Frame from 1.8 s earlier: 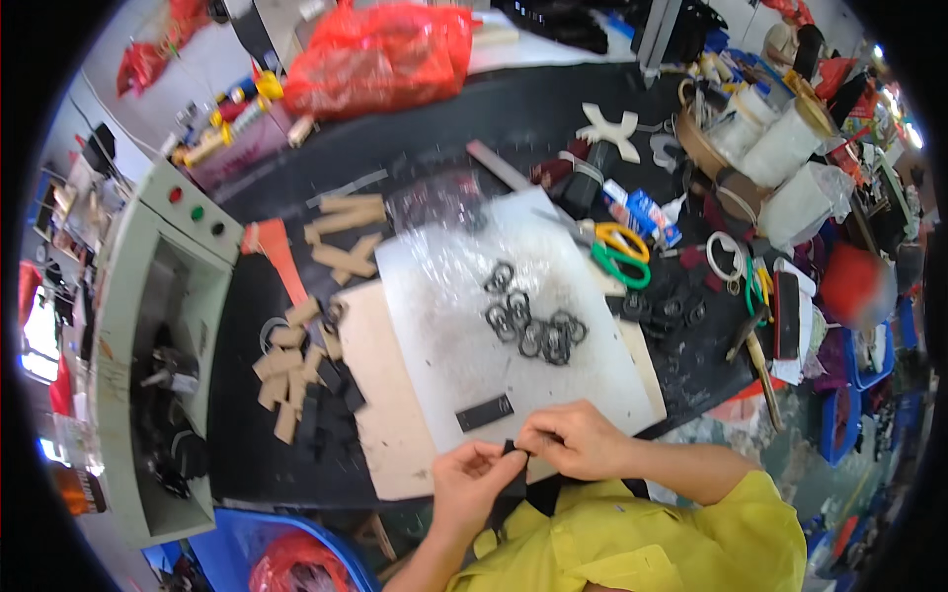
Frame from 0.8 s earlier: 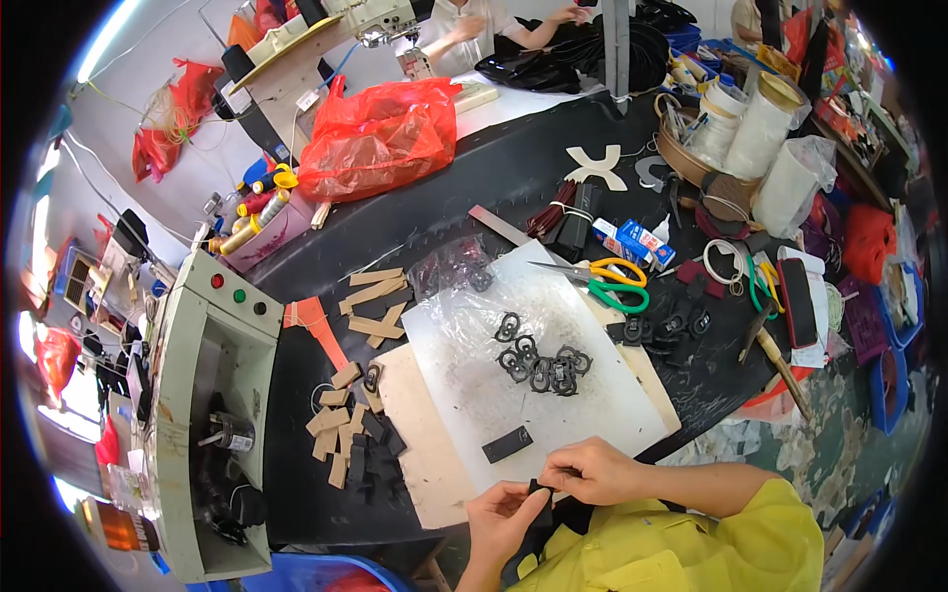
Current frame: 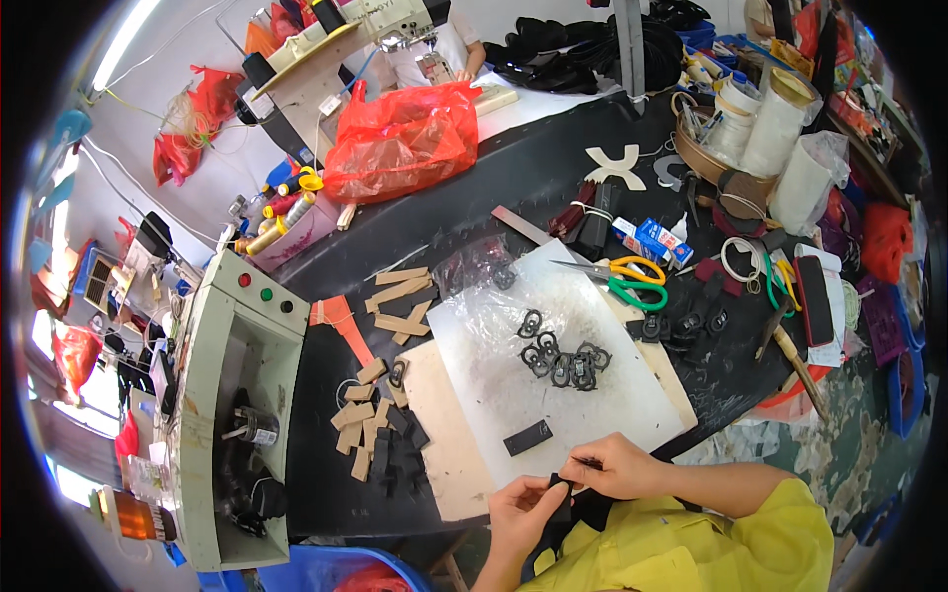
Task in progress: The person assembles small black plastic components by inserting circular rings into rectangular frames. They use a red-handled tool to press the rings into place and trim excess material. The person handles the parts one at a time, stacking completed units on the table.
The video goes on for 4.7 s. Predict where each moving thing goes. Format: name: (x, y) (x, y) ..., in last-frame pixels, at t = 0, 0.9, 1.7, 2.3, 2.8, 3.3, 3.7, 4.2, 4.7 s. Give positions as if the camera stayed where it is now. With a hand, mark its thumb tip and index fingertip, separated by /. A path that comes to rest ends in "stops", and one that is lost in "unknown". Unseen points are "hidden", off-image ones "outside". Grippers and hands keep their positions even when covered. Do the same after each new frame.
red-handled thread snips: (590, 465) (584, 453) (584, 455) (580, 466) (570, 466) (564, 482) (583, 477) (584, 431) (577, 454)
black strap with attached buckle: (560, 496) (542, 492) (537, 490) (559, 481) (537, 471) (544, 472) (541, 474) (529, 454) (551, 469)
left hand: (560, 489)/(558, 484) (543, 481)/(540, 480) (536, 478)/(535, 476) (558, 486)/(555, 481) (532, 469)/(533, 460) (540, 473)/(540, 464) (537, 469)/(534, 457) (520, 455)/(516, 454) (545, 479)/(537, 462)
right hand: (565, 474)/(568, 475) (577, 478)/(567, 449) (590, 464)/(576, 450) (597, 466)/(585, 466) (580, 474)/(567, 460) (574, 493)/(557, 481) (581, 488)/(561, 480) (565, 464)/(560, 450) (569, 459)/(559, 447)

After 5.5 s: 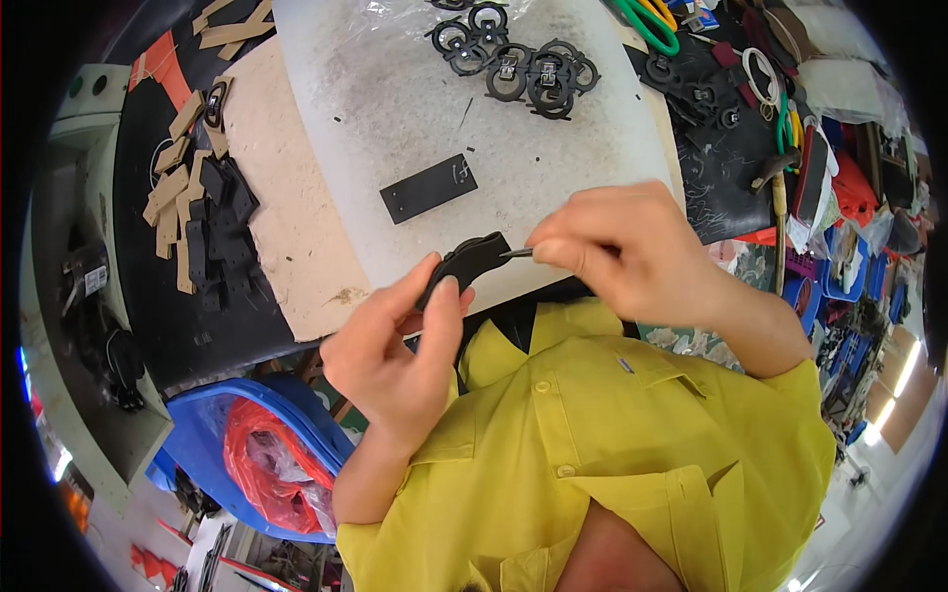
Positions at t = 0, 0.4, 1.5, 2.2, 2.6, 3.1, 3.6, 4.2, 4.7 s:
red-handled thread snips: (533, 252) (533, 257) (593, 189) (560, 124) (556, 85) (575, 177) (567, 293) (563, 220) (542, 294)
black strap with attached buckle: (465, 265) (469, 219) (508, 259) hidden hidden hidden hidden hidden hidden
black double-ring buckle: hidden hidden hidden (437, 49) (429, 58) (468, 200) (471, 251) (448, 248) (458, 258)
left hand: (435, 284)/(427, 255) (423, 249)/(432, 210) (475, 258)/(479, 253) (450, 105)/(472, 68) (416, 93)/(403, 87) (449, 206)/(432, 174) (457, 245)/(450, 223) (456, 242)/(433, 213) (459, 253)/(438, 229)
right hand: (552, 270)/(541, 247) (533, 266)/(510, 237) (548, 223)/(534, 235) (564, 129)/(553, 84) (513, 95)/(510, 41) (510, 200)/(500, 175) (522, 271)/(521, 233) (509, 247)/(508, 227) (520, 265)/(514, 244)

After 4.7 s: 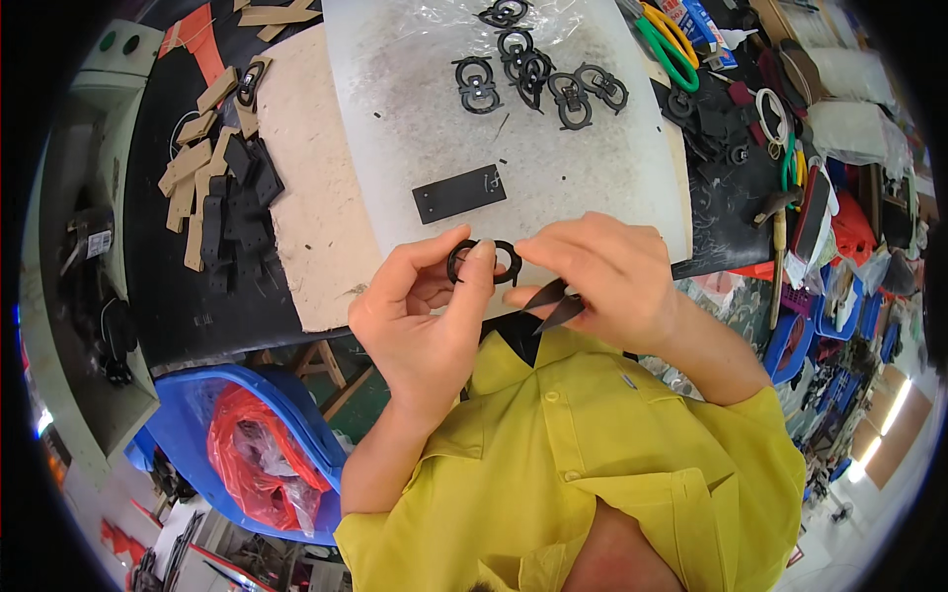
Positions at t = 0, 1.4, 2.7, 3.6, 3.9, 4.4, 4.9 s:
red-handled thread snips: (560, 303) (605, 245) (598, 257) (601, 272) (602, 236) (578, 236) (566, 235)
black strap with white mark: (459, 194) (516, 246) (520, 271) (501, 279) (494, 274) (503, 293) (480, 295)
black double-ring buckle: (484, 262) (520, 280) (524, 277) (508, 251) hidden hidden hidden
left hand: (484, 258)/(467, 233) (473, 285)/(481, 249) (512, 295)/(502, 244) (485, 278)/(484, 243) (502, 288)/(481, 241) (509, 287)/(500, 259) (481, 273)/(481, 271)
right hand: (540, 275)/(539, 254) (543, 285)/(532, 260) (536, 297)/(551, 274) (544, 257)/(540, 241) (542, 240)/(535, 237) (524, 253)/(536, 254) (561, 258)/(550, 213)

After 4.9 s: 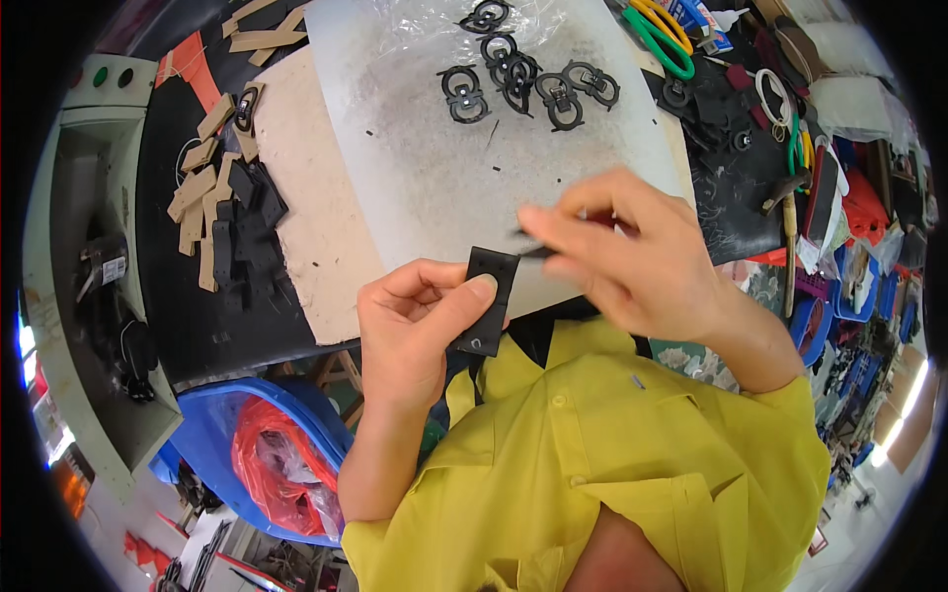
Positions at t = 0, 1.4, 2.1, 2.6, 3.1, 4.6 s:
red-handled thread snips: (560, 241) (597, 215) (591, 241) (582, 272) (582, 269) (740, 89)
black strap with white mark: (484, 302) (483, 251) (481, 265) (487, 266) (480, 232) (683, 96)
left hand: (480, 283)/(480, 280) (472, 253)/(463, 238) (456, 269)/(462, 250) (457, 274)/(465, 256) (445, 252)/(458, 215) (516, 73)/(514, 44)
right hand: (557, 264)/(542, 221) (537, 273)/(533, 249) (561, 281)/(551, 234) (586, 280)/(571, 257) (569, 275)/(553, 245) (710, 101)/(700, 98)

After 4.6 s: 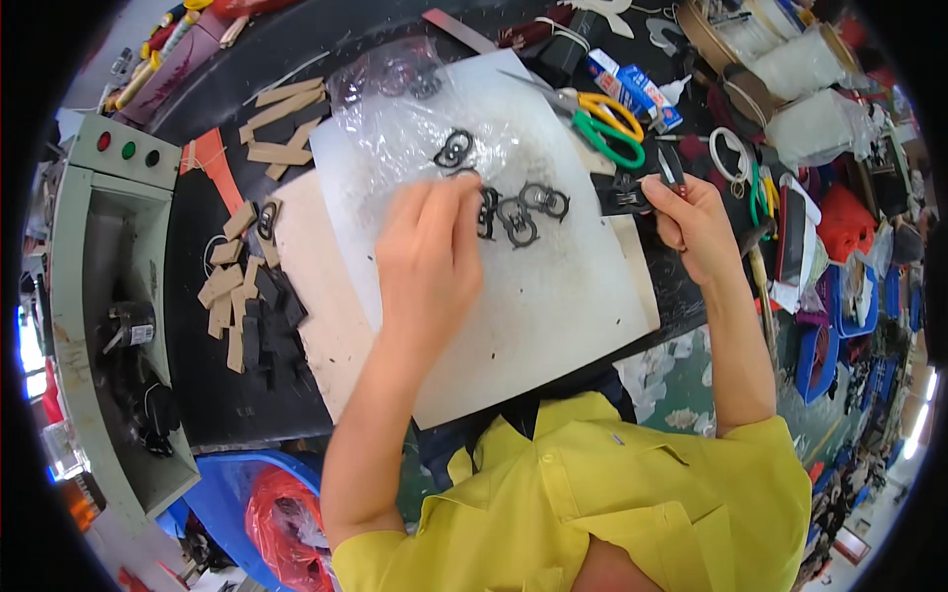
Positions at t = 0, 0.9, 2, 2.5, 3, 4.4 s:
red-handled thread snips: (673, 173) hidden (520, 384) (536, 351) (532, 397) (475, 277)
black double-ring buckle: (453, 148) hidden (459, 358) (467, 374) (465, 365) hidden
left hand: (473, 211)/(470, 186) (463, 277)/(477, 250) (456, 353)/(452, 336) (459, 365)/(444, 347) (455, 363)/(440, 351) (293, 313)/(268, 288)
right hand: (645, 193)/(639, 190) (633, 220)/(630, 196) (509, 368)/(493, 345) (492, 363)/(492, 342) (497, 367)/(492, 349) (495, 264)/(441, 254)

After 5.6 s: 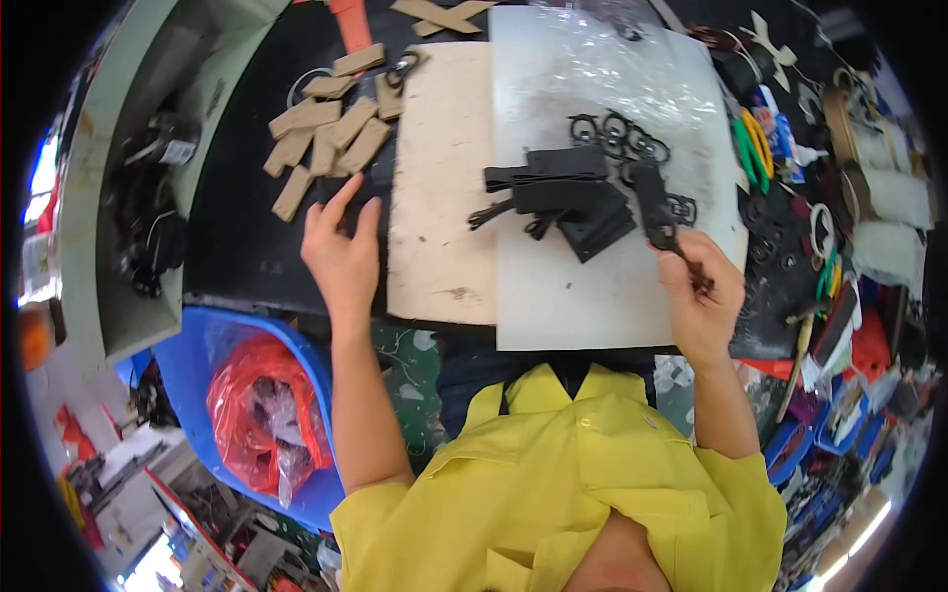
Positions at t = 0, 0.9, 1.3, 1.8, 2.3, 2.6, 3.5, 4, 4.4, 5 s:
red-handled thread snips: (693, 272) (737, 281) (767, 295) (695, 303) (683, 334) (711, 310) (679, 352) (681, 330) (708, 306) (683, 331)
black double-ring buckle: (662, 234) (690, 245) (725, 261) (647, 297) (620, 323) (638, 321) (623, 340) (618, 331) (639, 295) (618, 293)
bunch of black straps: (560, 197) (565, 171) (568, 180) stops
folded black strap: hidden hidden (646, 256) (619, 276) (630, 293) (637, 306) (619, 325) (621, 323) (645, 305) (611, 310)
left hand: (378, 205)/(359, 182) (644, 181)/(649, 153) (611, 271)/(627, 268) (603, 292)/(607, 276) (589, 301)/(601, 277) (605, 343)/(604, 301) (594, 320)/(602, 309) (612, 346)/(613, 300) (614, 328)/(638, 310) (585, 306)/(587, 283)
right hand: (660, 255)/(666, 244) (698, 264)/(698, 251) (730, 282)/(727, 269) (661, 306)/(655, 293) (642, 334)/(638, 316) (651, 317)/(660, 303) (630, 339)/(648, 332) (631, 343)/(642, 335) (665, 309)/(652, 299) (639, 317)/(633, 293)

